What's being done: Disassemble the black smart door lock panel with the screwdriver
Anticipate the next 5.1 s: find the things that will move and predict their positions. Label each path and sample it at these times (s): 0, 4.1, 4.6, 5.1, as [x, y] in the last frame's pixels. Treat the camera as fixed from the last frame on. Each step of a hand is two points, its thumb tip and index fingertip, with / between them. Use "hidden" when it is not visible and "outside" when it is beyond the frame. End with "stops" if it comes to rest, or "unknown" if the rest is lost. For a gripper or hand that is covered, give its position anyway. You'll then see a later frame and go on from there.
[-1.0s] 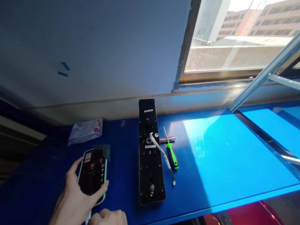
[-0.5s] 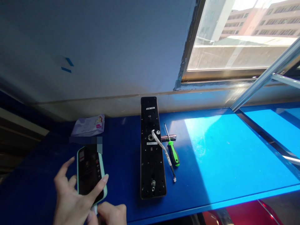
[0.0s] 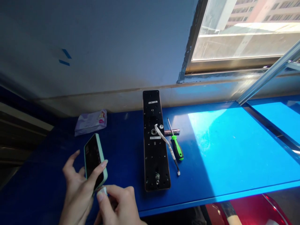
left hand: [108, 164]/[76, 151] [105, 172]/[90, 152] [123, 152]/[120, 138] [146, 129]/[139, 120]

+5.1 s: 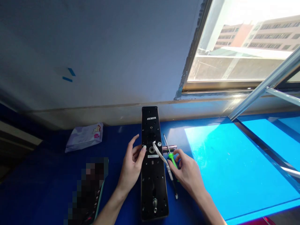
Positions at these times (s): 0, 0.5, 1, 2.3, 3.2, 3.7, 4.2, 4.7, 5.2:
green and black screwdriver: [172, 159] [200, 126] [189, 116] [163, 124] [157, 127] [177, 122] [174, 128] [177, 131] [180, 129]
black smart door lock panel: [153, 161] [153, 161] [152, 161] [151, 160] [160, 172] [161, 171] [160, 173] [158, 176] [158, 176]
left hand: [145, 147]/[138, 136] [144, 149]/[139, 137] [143, 141]/[142, 131] [145, 144]/[140, 132] [157, 160]/[150, 138] [159, 151]/[158, 138] [158, 149]/[160, 137] [149, 149]/[145, 133] unknown
right hand: [170, 160]/[172, 158] [197, 128]/[204, 125] [185, 106]/[201, 91] [163, 118]/[163, 110] [153, 120]/[155, 115] [175, 111]/[177, 113] [170, 117]/[175, 125] [165, 120]/[177, 127] [169, 119]/[178, 126]

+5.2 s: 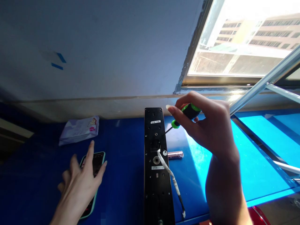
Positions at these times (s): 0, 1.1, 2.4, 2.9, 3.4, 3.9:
green and black screwdriver: [180, 120] [175, 124] [178, 123] [180, 122] [182, 120] [182, 113]
right hand: [168, 110]/[179, 117] [170, 112]/[162, 106] [175, 115]/[170, 113] [172, 116]/[171, 113] [169, 112]/[167, 107] [167, 111]/[161, 105]

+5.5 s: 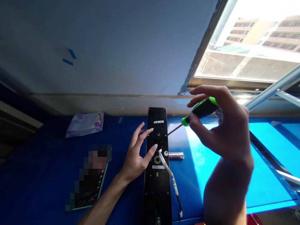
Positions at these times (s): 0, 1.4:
green and black screwdriver: [191, 117] [233, 139]
left hand: [154, 145]/[152, 131] [186, 148]/[186, 151]
right hand: [192, 116]/[187, 96] [233, 137]/[229, 125]

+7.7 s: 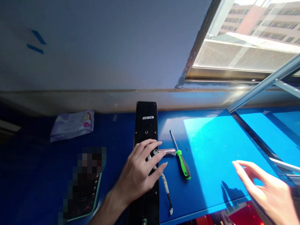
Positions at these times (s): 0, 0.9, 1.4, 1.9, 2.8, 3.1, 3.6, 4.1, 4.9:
green and black screwdriver: [180, 157] [221, 125] hidden [136, 153] hidden [117, 171] [126, 169] [122, 174] [124, 173]
black smart door lock panel: [146, 162] [146, 169] [146, 165] [153, 157] stops
left hand: [163, 161]/[166, 152] [142, 145]/[142, 132] [158, 162]/[139, 136] [153, 148]/[142, 132] [147, 148]/[148, 142] [147, 148]/[146, 137] [148, 148]/[143, 134] stops
right hand: [233, 169]/[233, 166] [215, 115]/[238, 95] [162, 132]/[167, 125] [139, 132]/[143, 126] [126, 144]/[127, 138] [129, 138]/[146, 140] [136, 139]/[138, 131] [145, 137]/[124, 130] [145, 138]/[128, 133]

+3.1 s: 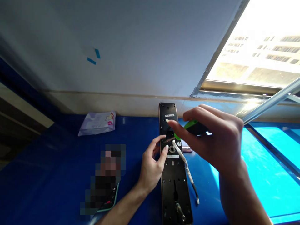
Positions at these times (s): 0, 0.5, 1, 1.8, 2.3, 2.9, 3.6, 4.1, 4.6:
green and black screwdriver: [183, 133] [187, 133] [187, 134] [189, 132] [194, 130] [196, 131] [191, 129] [216, 128] [278, 138]
left hand: [168, 146]/[166, 137] [169, 146]/[163, 134] [169, 146]/[163, 135] [169, 145]/[163, 135] [169, 146]/[163, 135] [169, 145]/[162, 134] [169, 145]/[163, 135] [167, 144]/[167, 142] [196, 147]/[198, 147]
right hand: [170, 123]/[182, 128] [175, 125]/[177, 119] [182, 125]/[170, 114] [183, 125]/[174, 116] [185, 129]/[172, 108] [176, 133]/[174, 120] [181, 128]/[175, 112] [198, 129]/[198, 103] [244, 131]/[234, 104]

